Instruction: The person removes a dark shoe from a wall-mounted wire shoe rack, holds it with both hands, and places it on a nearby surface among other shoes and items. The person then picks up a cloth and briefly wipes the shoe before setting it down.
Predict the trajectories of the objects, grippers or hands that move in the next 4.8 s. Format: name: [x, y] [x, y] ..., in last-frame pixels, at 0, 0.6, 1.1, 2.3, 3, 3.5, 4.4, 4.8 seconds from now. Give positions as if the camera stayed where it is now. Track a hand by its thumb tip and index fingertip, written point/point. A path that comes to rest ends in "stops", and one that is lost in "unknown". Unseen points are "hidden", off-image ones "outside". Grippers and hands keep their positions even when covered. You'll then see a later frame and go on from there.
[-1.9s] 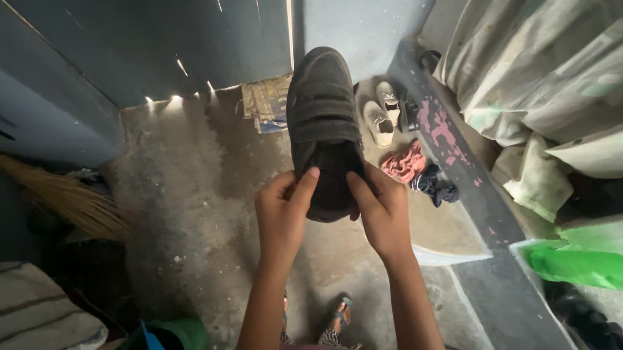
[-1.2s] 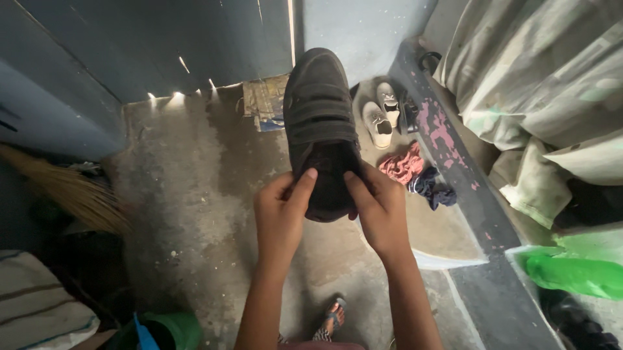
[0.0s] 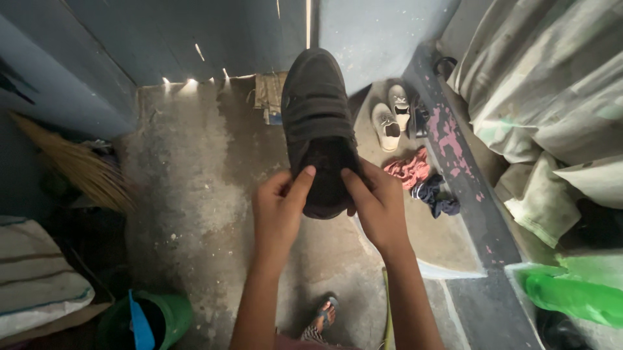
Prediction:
left hand: [310, 170]/[303, 198] [311, 167]/[307, 184] [305, 166]/[303, 185] [302, 164]/[297, 184] [303, 159]/[297, 179] [304, 156]/[297, 175] [310, 156]/[301, 174] [313, 158]/[306, 175]
right hand: [346, 171]/[338, 161] [347, 170]/[338, 173] [338, 172]/[332, 176] [337, 171]/[335, 183] [339, 169]/[337, 182] [340, 167]/[340, 184] [343, 169]/[341, 181] [348, 168]/[347, 181]

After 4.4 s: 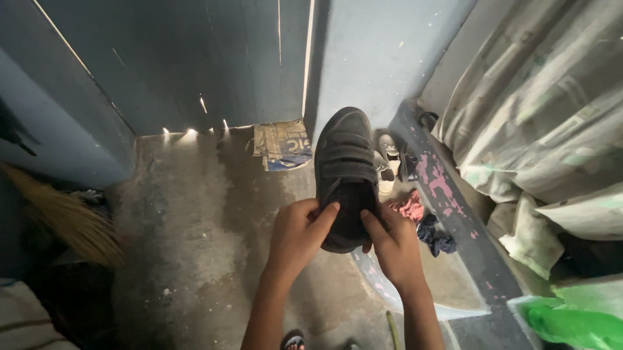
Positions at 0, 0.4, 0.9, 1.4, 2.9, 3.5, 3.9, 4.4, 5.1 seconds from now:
black velcro-strap shoe: [346, 178] [348, 179] [351, 180] [351, 182] [353, 191] [360, 182] [368, 182] [376, 183] [377, 184]
left hand: [336, 205]/[326, 222] [338, 206]/[330, 223] [341, 206]/[332, 223] [342, 207]/[335, 225] [351, 224]/[345, 241] [352, 214]/[345, 228] [359, 215]/[353, 227] [365, 212]/[360, 228] [365, 216]/[363, 231]
right hand: [364, 214]/[363, 226] [368, 213]/[368, 225] [370, 213]/[370, 224] [372, 214]/[371, 225] [381, 217]/[379, 203] [384, 221]/[384, 200] [396, 220]/[394, 204] [401, 222]/[398, 211] [405, 222]/[402, 208]

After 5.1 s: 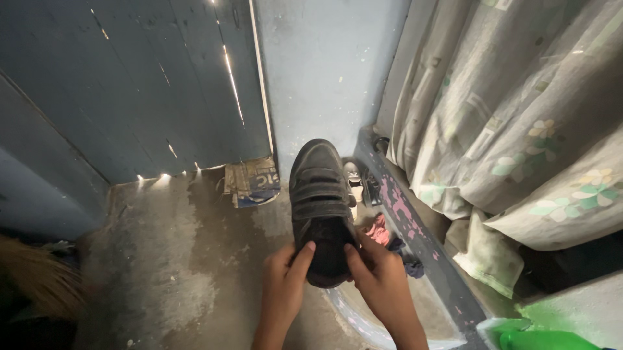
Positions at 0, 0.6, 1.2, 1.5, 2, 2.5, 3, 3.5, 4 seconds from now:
black velcro-strap shoe: [321, 212] [325, 211] [337, 200] [334, 194] [341, 190] [336, 182] [329, 180] [331, 183] [309, 182]
left hand: [311, 245]/[312, 261] [313, 242]/[315, 259] [324, 232]/[323, 253] [323, 225]/[324, 239] [330, 218]/[333, 229] [328, 215]/[326, 233] [321, 212]/[323, 223] [322, 214]/[326, 224] [302, 211]/[307, 227]
right hand: [348, 249]/[349, 234] [351, 248]/[353, 234] [363, 238]/[364, 224] [365, 235]/[368, 206] [373, 234]/[377, 204] [375, 233]/[384, 199] [322, 262]/[341, 239] [321, 252]/[346, 244] [301, 248]/[323, 236]

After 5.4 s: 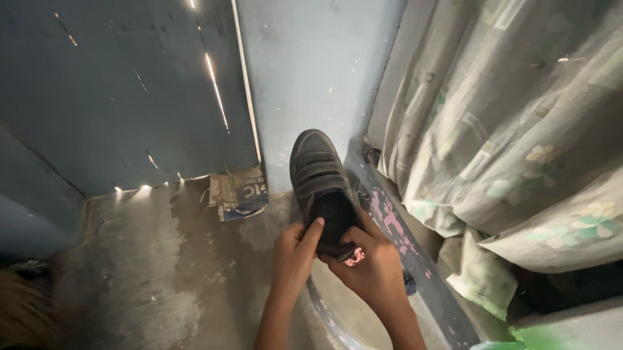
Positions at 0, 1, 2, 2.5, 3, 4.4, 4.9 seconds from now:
black velcro-strap shoe: [323, 192] [371, 182] [441, 173] [420, 168] [417, 177] [403, 177] [403, 181]
left hand: [319, 221]/[319, 241] [370, 211]/[369, 223] [356, 215]/[342, 201] [334, 206]/[320, 186] [323, 203]/[311, 185] [328, 189]/[324, 176] [328, 193]/[326, 181]
right hand: [325, 258]/[347, 243] [379, 242]/[389, 227] [441, 210]/[460, 209] [423, 204]/[444, 209] [419, 212]/[438, 212] [409, 211]/[425, 209] [406, 212]/[422, 210]

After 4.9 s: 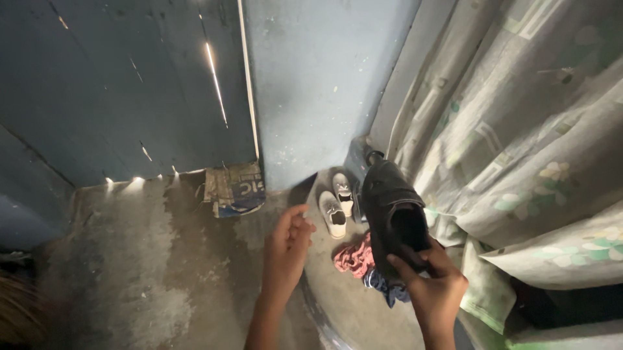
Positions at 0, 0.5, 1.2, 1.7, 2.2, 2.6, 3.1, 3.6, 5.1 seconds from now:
black velcro-strap shoe: [394, 220] [396, 219] [406, 225] [403, 228] [406, 230] [405, 235] [402, 236] [411, 253] [405, 249]
left hand: [307, 225]/[308, 210] [322, 227]/[323, 216] [318, 231]/[320, 217] [333, 236]/[335, 227] [342, 242]/[329, 217] [342, 245]/[317, 214] [343, 247]/[325, 216] [346, 247]/[332, 215] [353, 247]/[348, 222]
right hand: [394, 257]/[412, 256] [398, 256]/[419, 256] [410, 260]/[425, 257] [407, 261]/[425, 255] [412, 261]/[427, 248] [411, 266]/[429, 260] [409, 268]/[425, 263] [417, 284]/[432, 275] [417, 280]/[427, 275]

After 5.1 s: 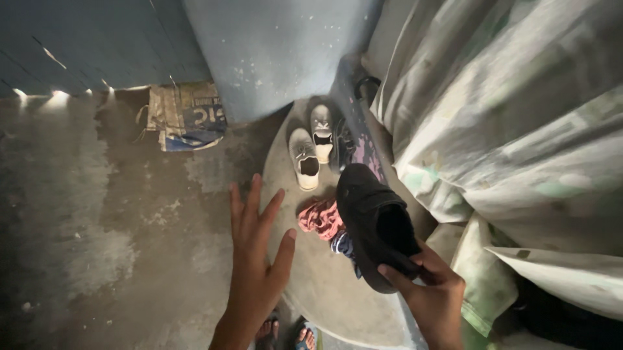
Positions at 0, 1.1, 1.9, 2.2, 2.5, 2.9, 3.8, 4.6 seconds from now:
black velcro-strap shoe: [377, 227] [362, 219] [356, 215] [356, 212] [356, 211] [355, 209] [361, 212] [364, 221]
left hand: [290, 231]/[284, 193] [308, 230]/[295, 186] [317, 230]/[304, 187] [318, 226]/[305, 186] [317, 222]/[305, 184] [322, 218]/[310, 182] [306, 214]/[310, 198] [311, 209]/[304, 204]
right hand: [387, 270]/[401, 263] [371, 262]/[387, 257] [363, 255]/[374, 254] [360, 250]/[374, 248] [359, 245]/[375, 240] [355, 236]/[371, 231] [361, 226]/[375, 219] [363, 227]/[376, 215]

